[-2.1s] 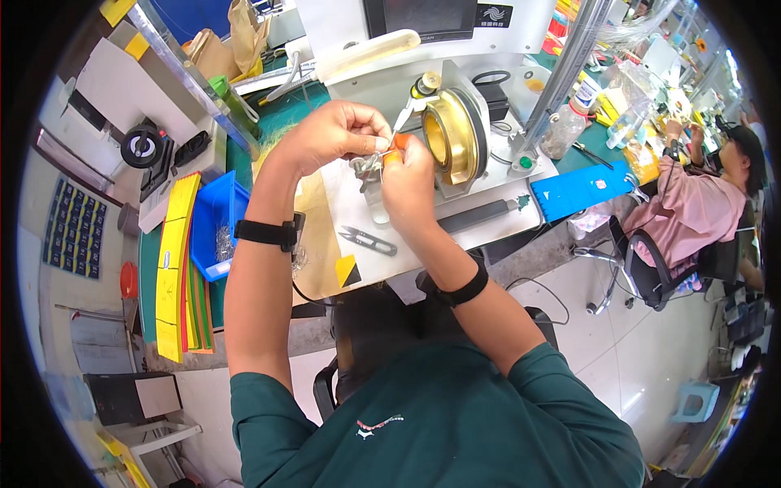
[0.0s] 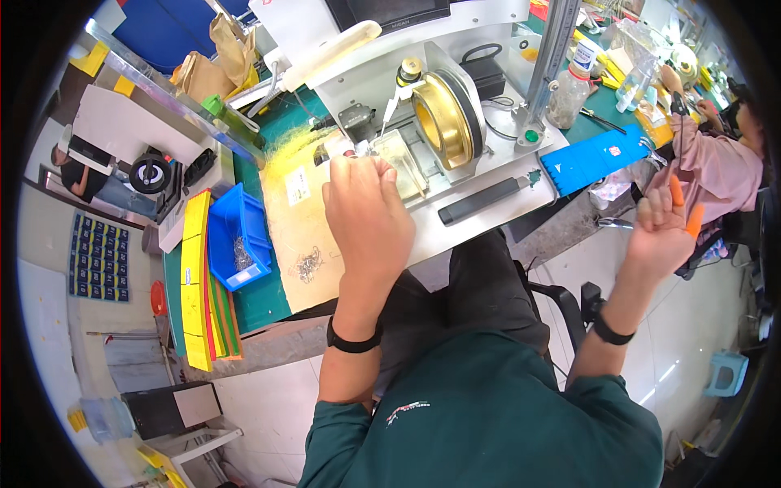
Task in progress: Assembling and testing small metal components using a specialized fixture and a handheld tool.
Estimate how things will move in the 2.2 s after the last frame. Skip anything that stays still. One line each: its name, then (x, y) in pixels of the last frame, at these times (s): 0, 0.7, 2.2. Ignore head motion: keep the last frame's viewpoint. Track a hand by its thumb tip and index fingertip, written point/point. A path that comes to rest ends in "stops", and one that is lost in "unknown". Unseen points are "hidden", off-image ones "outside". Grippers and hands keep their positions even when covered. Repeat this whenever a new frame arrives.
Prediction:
right hand: (674, 205)/(669, 188) (416, 207)/(422, 189) (440, 211)/(447, 200)

